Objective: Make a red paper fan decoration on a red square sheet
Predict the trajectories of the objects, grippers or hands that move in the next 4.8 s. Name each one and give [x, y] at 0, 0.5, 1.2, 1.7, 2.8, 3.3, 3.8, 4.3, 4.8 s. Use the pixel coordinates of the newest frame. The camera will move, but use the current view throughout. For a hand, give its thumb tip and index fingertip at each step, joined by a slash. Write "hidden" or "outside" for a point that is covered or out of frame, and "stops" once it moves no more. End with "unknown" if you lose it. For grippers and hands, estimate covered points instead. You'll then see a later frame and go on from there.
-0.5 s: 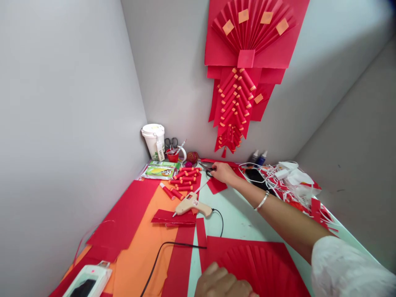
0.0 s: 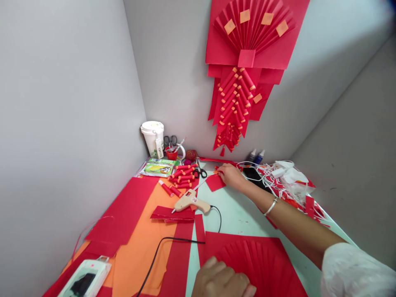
stack of red paper squares: [215, 182] [215, 182] [215, 182] [215, 182] [215, 182] [215, 182] [215, 182] [215, 184] [218, 191]
small orange paper square: hidden hidden hidden [220, 181] [220, 246] [222, 247] [221, 246] [224, 252] [232, 261]
small orange paper square: hidden hidden hidden hidden [219, 170] [228, 240] [227, 257] [235, 272] [242, 286]
left hand: [255, 288]/[257, 277] [249, 283]/[249, 295] [244, 278]/[247, 292] [227, 248]/[231, 248] [223, 247]/[224, 238] [215, 233]/[225, 235] [224, 245]/[226, 235] [236, 261]/[230, 243] [246, 274]/[237, 254]
right hand: [218, 174]/[219, 172] [215, 172]/[219, 171] [214, 172]/[216, 172] [217, 182]/[220, 187] [218, 173]/[219, 172] [232, 242]/[227, 243] [235, 212]/[230, 209] [218, 180]/[221, 177] [227, 192]/[230, 187]

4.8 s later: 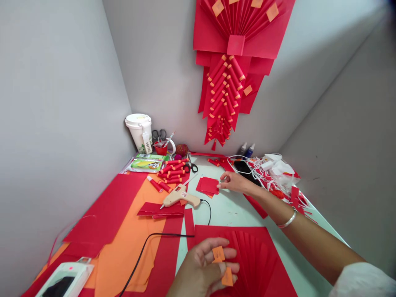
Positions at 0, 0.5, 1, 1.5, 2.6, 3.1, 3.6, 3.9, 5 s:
stack of red paper squares: [208, 186] [211, 181] [221, 174] [207, 192] stops
small orange paper square: hidden hidden hidden hidden [227, 170] [228, 185] [229, 213] [226, 254] [232, 257]
small orange paper square: [218, 254] [220, 259] [220, 259] [219, 260] [221, 261] [219, 258] [214, 246] [222, 255] [229, 261]
small orange paper square: [227, 277] [228, 284] [225, 286] [223, 286] [225, 286] [223, 286] [220, 266] [229, 276] [223, 290]
left hand: [231, 266]/[225, 246] [234, 269]/[229, 253] [234, 267]/[230, 255] [234, 265]/[230, 258] [233, 264]/[231, 260] [233, 263]/[230, 257] [222, 249]/[223, 236] [228, 268]/[230, 244] [235, 262]/[231, 262]
right hand: [217, 187]/[220, 181] [214, 180]/[220, 177] [223, 174]/[227, 175] [214, 186]/[217, 183] [241, 170]/[236, 167] [226, 175]/[229, 172] [236, 213]/[230, 213] [236, 260]/[226, 254] [237, 259]/[236, 262]

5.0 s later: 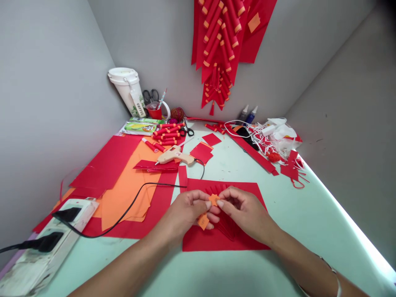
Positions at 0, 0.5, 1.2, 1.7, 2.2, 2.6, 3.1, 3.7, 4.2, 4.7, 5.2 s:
small orange paper square: [210, 202] [213, 204] [194, 181] [196, 183] [199, 186] [203, 190] [185, 174] [178, 170] [183, 176] [194, 185] [205, 193]
small orange paper square: [203, 221] [202, 227] [169, 229] [169, 229] hidden hidden hidden [166, 234] [180, 233] [210, 203] [196, 209]
small orange paper square: hidden hidden hidden [184, 199] [187, 203] [192, 208] [182, 191] [175, 187] [178, 191] [188, 199] [197, 207]
left hand: [216, 203]/[213, 204] [217, 204]/[211, 208] [198, 183]/[193, 189] [199, 185]/[194, 190] [200, 186]/[198, 191] [203, 191]/[203, 195] [185, 177]/[187, 180] [177, 174]/[180, 174] [185, 179]/[184, 180] [213, 204]/[210, 205] [207, 190]/[204, 198]
right hand: [219, 202]/[218, 204] [224, 197]/[226, 202] [219, 199]/[222, 204] [217, 198]/[219, 202] [215, 188]/[214, 191] [207, 193]/[207, 193] [206, 204]/[201, 204] [172, 229]/[173, 224] [191, 229]/[193, 230] [215, 201]/[217, 199] [215, 200]/[213, 198]

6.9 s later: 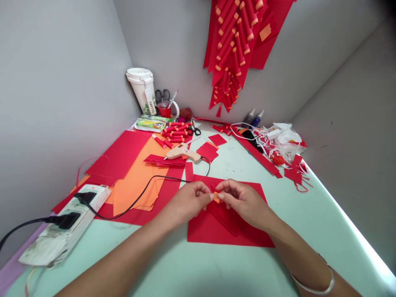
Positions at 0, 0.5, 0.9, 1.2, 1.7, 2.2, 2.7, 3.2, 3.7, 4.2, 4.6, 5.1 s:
small orange paper square: [216, 197] [216, 200] [209, 189] [210, 189] [211, 190] [212, 190] [212, 189] [212, 189] [213, 191] [214, 192] [217, 194] [212, 201]
left hand: [215, 195]/[210, 199] [212, 198]/[210, 202] [206, 188]/[203, 193] [208, 188]/[204, 193] [209, 189]/[206, 194] [210, 190]/[207, 195] [210, 189]/[207, 194] [210, 190]/[207, 195] [210, 190]/[207, 195] [211, 192]/[208, 198] [212, 193]/[210, 198] [206, 185]/[204, 189]
right hand: [220, 195]/[216, 194] [220, 196]/[218, 196] [229, 198]/[222, 193] [223, 203]/[216, 194] [227, 203]/[216, 196] [225, 203]/[219, 200] [228, 199]/[221, 194] [228, 200]/[220, 194] [227, 200]/[219, 196] [224, 192]/[220, 186] [220, 192]/[217, 191] [218, 197]/[211, 201]

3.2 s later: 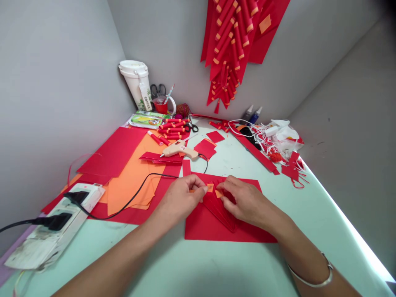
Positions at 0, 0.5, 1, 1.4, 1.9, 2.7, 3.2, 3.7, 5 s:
small orange paper square: [210, 187] [210, 188] [211, 190] [214, 192] [209, 199] [207, 201] [208, 201] [208, 201] hidden
small orange paper square: [192, 191] [192, 191] [193, 192] [194, 194] hidden hidden hidden hidden [204, 197]
left hand: [207, 188]/[205, 193] [207, 188]/[205, 193] [208, 190]/[205, 196] [209, 190]/[207, 196] [203, 183]/[201, 187] [204, 184]/[202, 188] [204, 184]/[202, 188] [205, 183]/[202, 188] [203, 170]/[216, 178]
right hand: [225, 197]/[217, 192] [224, 197]/[217, 194] [222, 189]/[218, 184] [218, 189]/[215, 189] [216, 195]/[208, 199] [212, 196]/[206, 201] [213, 194]/[206, 200] [217, 199]/[209, 201] [212, 201]/[206, 193]

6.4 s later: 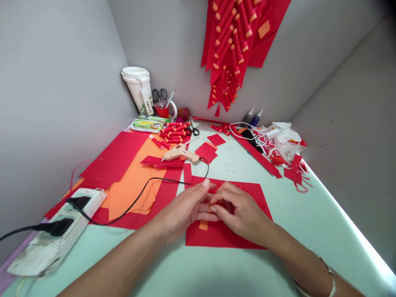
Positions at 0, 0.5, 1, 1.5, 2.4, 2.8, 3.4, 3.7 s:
small orange paper square: hidden [217, 195] [215, 194] [218, 204] [230, 192] [244, 197] [241, 199] [240, 199]
left hand: [212, 180]/[219, 192] [217, 198]/[212, 200] [216, 196]/[212, 200] [214, 206]/[214, 210] [215, 201]/[212, 208] [216, 205]/[214, 212] [216, 208]/[213, 217] [215, 206]/[213, 216]
right hand: [216, 206]/[211, 206] [216, 194]/[218, 197] [217, 194]/[218, 196] [222, 200]/[220, 204] [237, 190]/[237, 195] [249, 194]/[249, 200] stops

